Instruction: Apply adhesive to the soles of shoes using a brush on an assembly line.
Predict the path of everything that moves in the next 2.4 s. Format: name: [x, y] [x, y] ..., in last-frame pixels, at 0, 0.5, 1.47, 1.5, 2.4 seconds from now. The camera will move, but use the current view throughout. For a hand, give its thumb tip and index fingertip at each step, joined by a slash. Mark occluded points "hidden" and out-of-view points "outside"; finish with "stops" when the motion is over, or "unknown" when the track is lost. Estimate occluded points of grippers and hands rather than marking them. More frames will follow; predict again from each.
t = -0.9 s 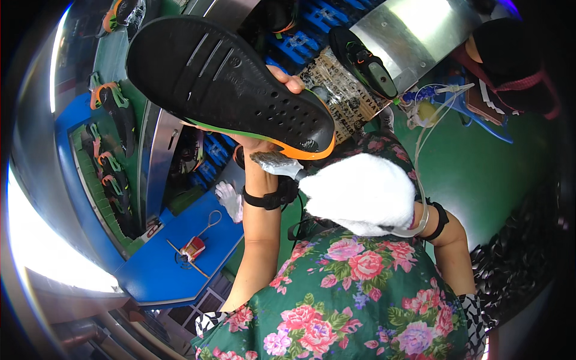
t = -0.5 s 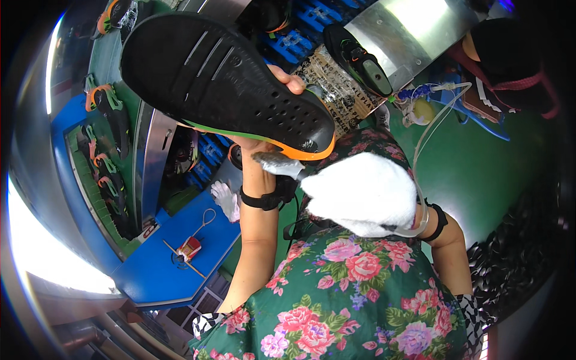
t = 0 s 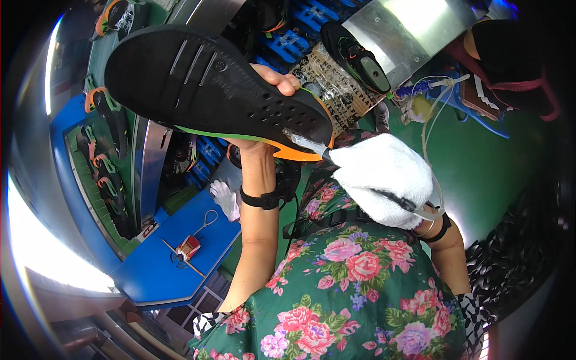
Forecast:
black-soled shoe with orange and green trim: [216, 90] [214, 88] [258, 69] [259, 74] [334, 91]
glue brush with feed tube: [315, 148] [312, 160] [319, 161] [314, 177] [317, 156]
left hand: [196, 117]/[264, 75] [206, 113]/[266, 72] [224, 90]/[301, 73] [221, 91]/[301, 72] [286, 57]/[344, 77]
right hand: [352, 181]/[347, 176] [342, 200]/[327, 198] [352, 196]/[341, 191] [350, 205]/[339, 199] [344, 189]/[333, 184]

